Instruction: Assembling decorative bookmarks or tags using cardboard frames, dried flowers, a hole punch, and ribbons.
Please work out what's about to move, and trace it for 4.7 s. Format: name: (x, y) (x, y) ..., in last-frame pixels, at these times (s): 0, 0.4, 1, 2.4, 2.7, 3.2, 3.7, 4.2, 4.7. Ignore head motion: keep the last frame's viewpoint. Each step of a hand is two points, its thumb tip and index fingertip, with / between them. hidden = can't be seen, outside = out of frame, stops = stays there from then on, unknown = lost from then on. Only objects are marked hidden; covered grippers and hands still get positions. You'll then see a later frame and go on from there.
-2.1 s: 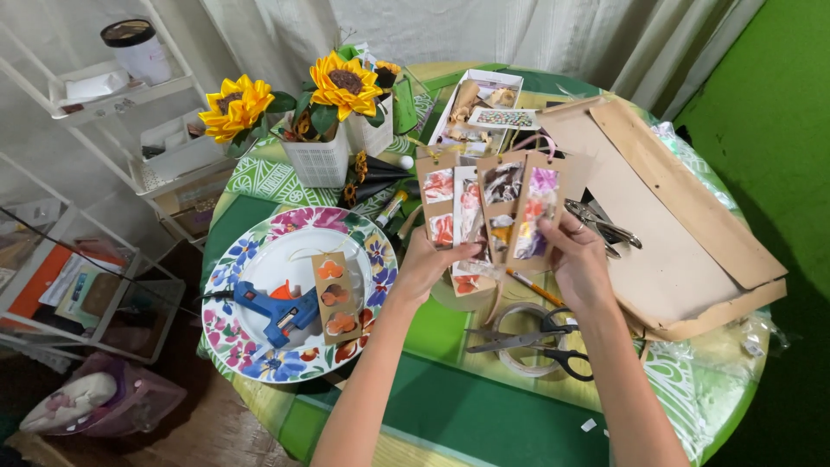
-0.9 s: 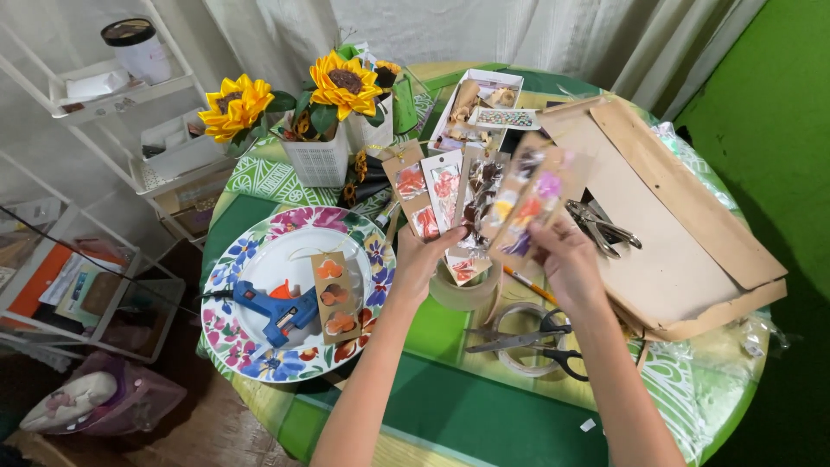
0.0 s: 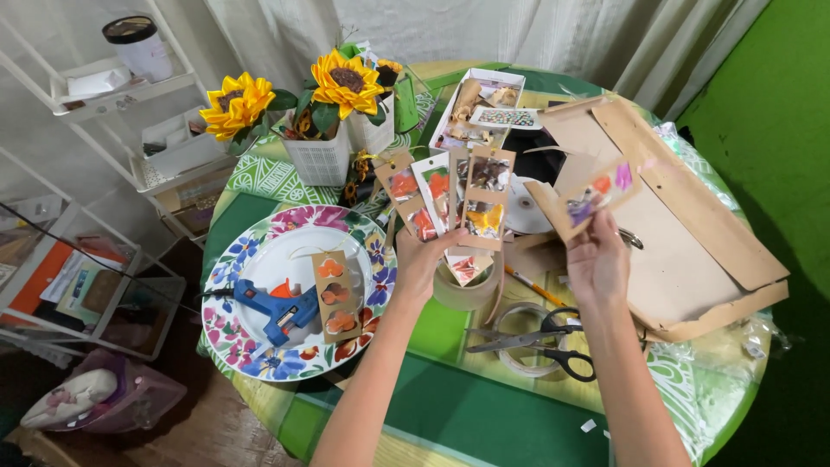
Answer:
bunch of pressed-flower cardboard bookmarks: (467, 208) (478, 208) (477, 209) (486, 215) (486, 211) (489, 211) (488, 213) (483, 209) (479, 207)
left hand: (477, 233)/(452, 211) (492, 239)/(468, 214) (492, 244)/(474, 219) (495, 245)/(485, 228) (488, 232)/(478, 212) (487, 233)/(475, 212) (496, 240)/(484, 222) (468, 225)/(460, 209) (463, 219)/(450, 204)
right hand: (604, 209)/(595, 206) (530, 224)/(535, 220) (529, 223)/(535, 218) (510, 233)/(516, 237) (565, 211)/(565, 209) (555, 227)/(556, 222) (517, 230)/(521, 222) (530, 224)/(537, 221) (529, 225)/(537, 224)

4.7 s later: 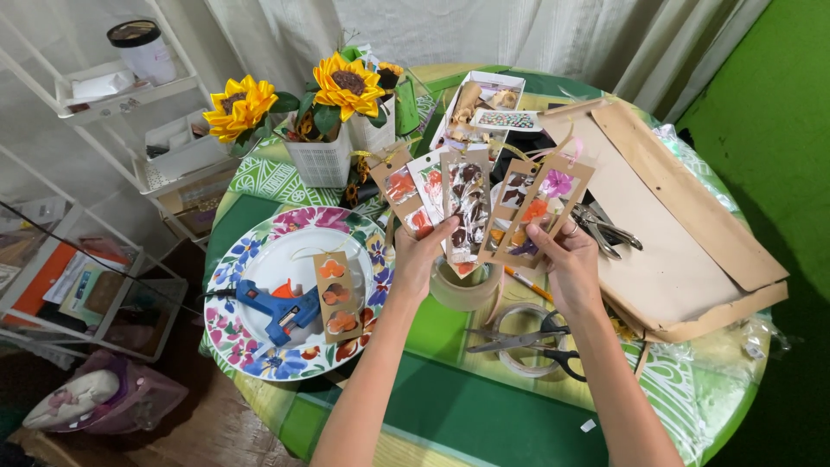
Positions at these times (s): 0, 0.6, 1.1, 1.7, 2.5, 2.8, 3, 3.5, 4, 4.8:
bunch of pressed-flower cardboard bookmarks: (479, 208) (486, 212) (484, 215) (490, 220) (480, 212) (495, 217) (498, 223) (486, 205) (493, 205) (499, 221)
left hand: (463, 220)/(450, 205) (487, 236)/(474, 215) (487, 235)/(473, 226) (490, 241)/(477, 223) (477, 224)/(459, 210) (493, 233)/(473, 213) (503, 247)/(485, 230) (479, 226)/(462, 212) (479, 235)/(460, 211) (466, 224)/(450, 235)
right hand: (529, 226)/(536, 225) (511, 235)/(525, 224) (507, 234)/(520, 213) (561, 219)/(564, 203) (588, 204)/(586, 202) (550, 221)/(551, 212) (533, 224)/(537, 213) (597, 215)/(603, 207) (587, 218)/(592, 217) (546, 226)/(557, 198)

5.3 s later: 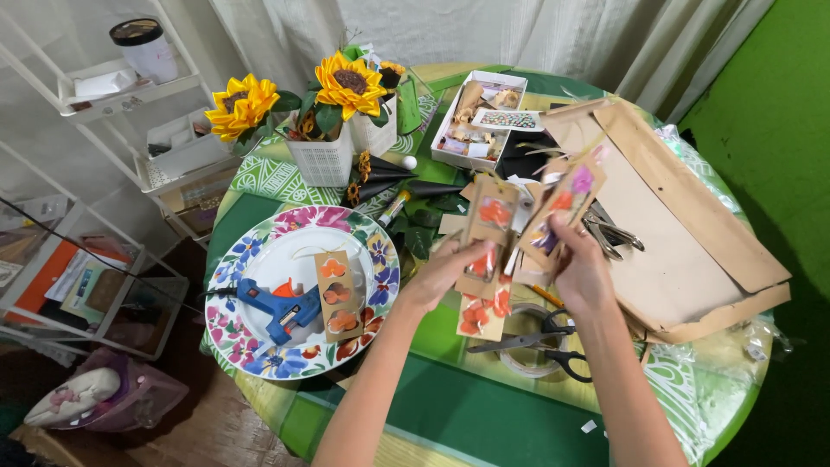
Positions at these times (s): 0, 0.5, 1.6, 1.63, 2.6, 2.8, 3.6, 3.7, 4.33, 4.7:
bunch of pressed-flower cardboard bookmarks: (514, 237) (539, 234) (516, 238) (516, 237) (518, 244) (515, 249) (529, 254) (536, 259) (512, 236) (510, 244)
left hand: (497, 239)/(483, 248) (506, 268)/(519, 257) (493, 243)/(493, 248) (495, 242)/(495, 248) (482, 240)/(482, 233) (482, 250)/(479, 243) (504, 231)/(510, 246) (518, 262)/(520, 266) (503, 253)/(477, 237) (497, 231)/(481, 225)
right hand: (552, 219)/(548, 214) (606, 208)/(588, 215) (533, 224)/(537, 216) (533, 225)/(538, 216) (579, 216)/(571, 209) (568, 220)/(560, 211) (588, 222)/(583, 217) (587, 225)/(580, 210) (559, 227)/(558, 209) (534, 245)/(536, 228)

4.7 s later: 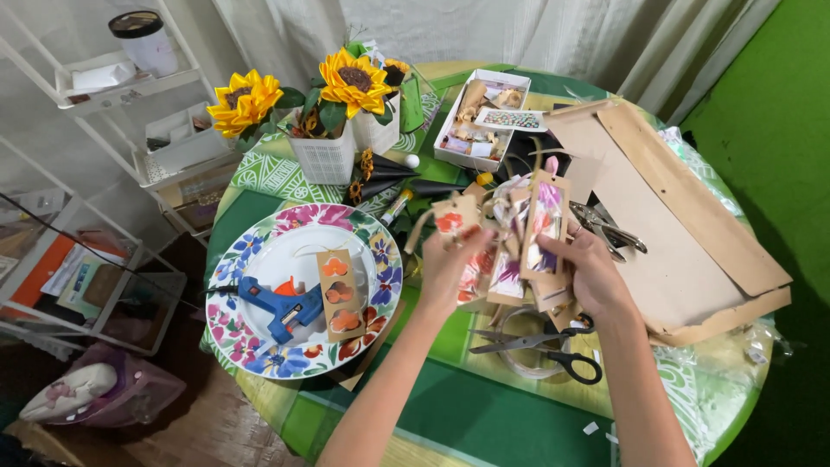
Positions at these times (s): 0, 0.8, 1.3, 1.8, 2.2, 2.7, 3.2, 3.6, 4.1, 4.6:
left hand: (500, 231)/(484, 224) (472, 226)/(492, 235) (460, 226)/(477, 232) (467, 221)/(490, 233) (472, 239)/(484, 240) (480, 237)/(479, 234) (465, 225)/(478, 233) (456, 217)/(473, 234) (458, 220)/(468, 232) (462, 227)/(467, 236)
right hand: (537, 246)/(539, 229) (511, 254)/(514, 235) (511, 259)/(513, 247) (553, 225)/(551, 219) (562, 225)/(563, 229) (555, 224)/(550, 225) (529, 229)/(527, 231) (520, 238)/(519, 231) (501, 248)/(506, 235) (543, 233)/(543, 225)

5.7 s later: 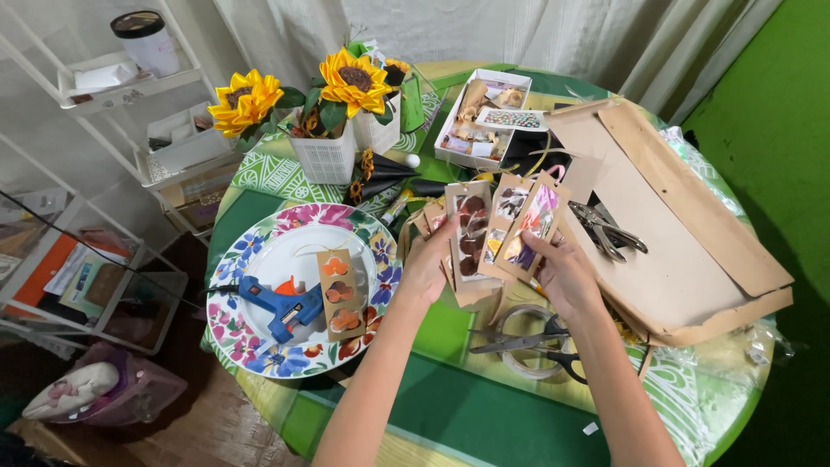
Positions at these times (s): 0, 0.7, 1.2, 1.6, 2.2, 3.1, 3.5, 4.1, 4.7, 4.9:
bunch of pressed-flower cardboard bookmarks: (488, 233) (489, 227) (485, 210) (528, 193) (511, 196) (507, 193) (514, 192) stops
left hand: (461, 216)/(455, 225) (494, 251)/(475, 224) (483, 240)/(464, 214) (486, 224)/(496, 222) (474, 222)/(472, 213) (474, 225)/(473, 214) (488, 236)/(487, 228) (493, 227)/(494, 224) (481, 229)/(485, 220) (484, 231)/(484, 226)
right hand: (525, 229)/(523, 223) (510, 227)/(510, 228) (478, 252)/(485, 255) (515, 229)/(518, 232) (517, 234)/(519, 233) (514, 239)/(519, 239) (518, 232)/(523, 237) (529, 225)/(534, 228) (519, 232)/(527, 234) (516, 232)/(526, 238)

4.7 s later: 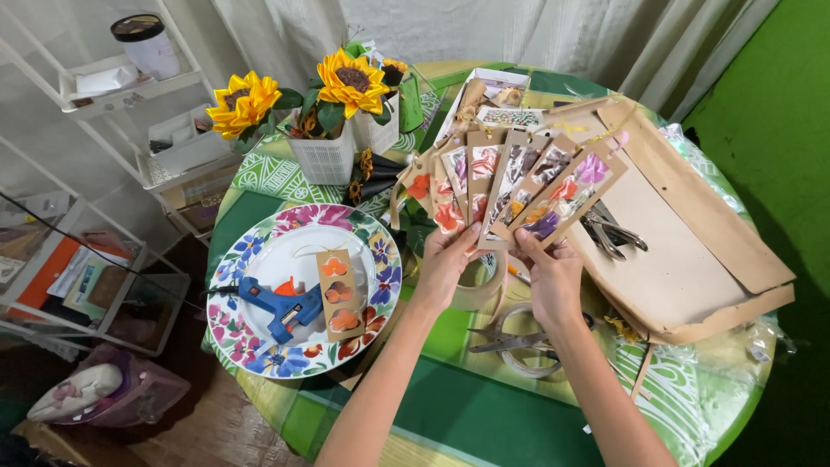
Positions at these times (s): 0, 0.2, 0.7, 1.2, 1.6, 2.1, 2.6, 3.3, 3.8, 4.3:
bunch of pressed-flower cardboard bookmarks: (511, 187) (511, 185) (515, 181) (505, 178) (501, 182) (506, 181) (504, 177) (508, 178) (505, 177) (482, 177)
left hand: (479, 228)/(483, 220) (482, 231)/(482, 225) (488, 233)/(487, 227) (475, 228)/(476, 220) (484, 232)/(484, 222) (485, 231)/(482, 219) (476, 225)/(478, 217) (482, 228)/(484, 224) (486, 231)/(485, 225) (463, 226)/(454, 216)
right hand: (516, 231)/(524, 233) (513, 232)/(523, 237) (539, 225)/(542, 227) (537, 226)/(544, 227) (521, 229)/(529, 231) (526, 224)/(535, 227) (527, 226)/(534, 225) (533, 226)/(539, 225) (522, 227)/(528, 228) (538, 226)/(539, 217)

